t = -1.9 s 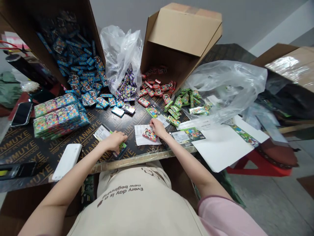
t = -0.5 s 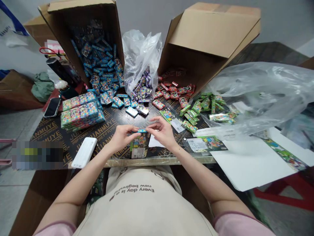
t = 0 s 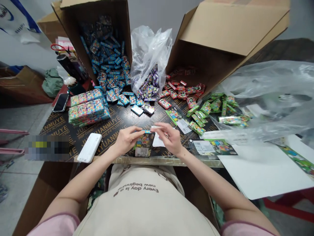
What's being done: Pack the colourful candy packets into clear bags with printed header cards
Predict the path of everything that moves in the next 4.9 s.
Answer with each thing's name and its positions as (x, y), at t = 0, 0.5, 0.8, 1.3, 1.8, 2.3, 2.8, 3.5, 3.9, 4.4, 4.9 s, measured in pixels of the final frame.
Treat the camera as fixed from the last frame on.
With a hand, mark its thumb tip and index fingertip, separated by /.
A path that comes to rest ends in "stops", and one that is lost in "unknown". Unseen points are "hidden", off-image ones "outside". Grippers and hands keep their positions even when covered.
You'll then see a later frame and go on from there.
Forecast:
filled clear bag with printed header card: (143, 144) (143, 143) (142, 144) (142, 143) (118, 126) (112, 126) stops
clear bag with green and black header card: (179, 120) (179, 120) (179, 120) (179, 120) (179, 120) (179, 120) (181, 114) (160, 117) (145, 143) (141, 146) (142, 142)
purple candy packet: (149, 109) (149, 109) (149, 109) (149, 109) (149, 109) (149, 108) (162, 107) stops
left hand: (141, 135)/(147, 133) (140, 135)/(141, 136) (144, 137)/(141, 136) (146, 135)/(141, 130) (127, 131)/(131, 123) (128, 131)/(123, 123) (132, 104)/(125, 98) (154, 122)/(154, 113) (142, 133)/(152, 133) (144, 138)/(146, 133) (140, 131)/(138, 136)
right hand: (157, 130)/(155, 125) (141, 132)/(146, 132) (141, 132)/(145, 133) (141, 130)/(144, 127) (146, 120)/(145, 117) (136, 117)/(138, 108) (172, 117)/(177, 111) (164, 123)/(159, 116) (152, 125)/(153, 124) (153, 127)/(150, 117) (144, 134)/(143, 131)

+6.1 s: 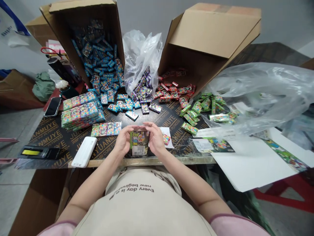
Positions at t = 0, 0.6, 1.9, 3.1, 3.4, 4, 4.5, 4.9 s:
clear bag with green and black header card: (139, 142) (139, 145) (132, 143) (118, 140) (125, 139) (127, 138) (128, 142) (127, 139)
blue candy packet: (132, 115) (132, 115) (132, 115) (145, 129) (148, 130) (144, 134) hidden hidden
purple candy packet: (155, 108) (155, 108) (155, 108) (155, 108) (155, 108) (155, 108) (156, 107) (146, 138)
left hand: (134, 128)/(136, 126) (137, 133)/(136, 134) (131, 148)/(128, 128) (134, 142)/(131, 129) (134, 147)/(134, 126) (136, 146)/(131, 122) (140, 143)/(137, 127) (147, 132)/(146, 135)
right hand: (148, 125)/(145, 124) (142, 133)/(142, 132) (136, 131)/(135, 129) (145, 137)/(145, 121) (148, 139)/(147, 124) (145, 146)/(146, 126) (156, 113)/(156, 103) (146, 147)/(144, 127)

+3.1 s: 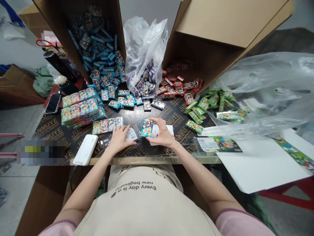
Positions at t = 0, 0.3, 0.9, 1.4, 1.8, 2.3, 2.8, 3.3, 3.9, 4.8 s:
clear bag with green and black header card: (119, 138) (126, 138) (128, 137) (129, 141) (127, 139) (128, 139) (131, 139) (129, 142) (129, 141) (129, 140)
purple candy packet: (158, 104) (158, 104) (158, 104) (158, 104) (148, 138) (150, 135) hidden hidden hidden hidden
red candy packet: (169, 95) (169, 95) (169, 95) (169, 95) (169, 95) (169, 95) (169, 95) (165, 98) (149, 139) (149, 138)
left hand: (136, 141)/(132, 127) (135, 145)/(135, 124) (138, 145)/(132, 120) (142, 142)/(139, 125) (149, 131)/(148, 134) (135, 147)/(134, 124) (139, 145)/(136, 124) (142, 149)/(149, 136) (150, 132)/(148, 123) (135, 148)/(136, 124)
right hand: (147, 137)/(147, 120) (150, 138)/(150, 123) (147, 146)/(149, 124) (158, 110)/(159, 99) (148, 147)/(146, 126) (148, 145)/(148, 126) (151, 134)/(151, 120) (167, 98)/(164, 97) (151, 150)/(147, 124) (150, 148)/(147, 130)

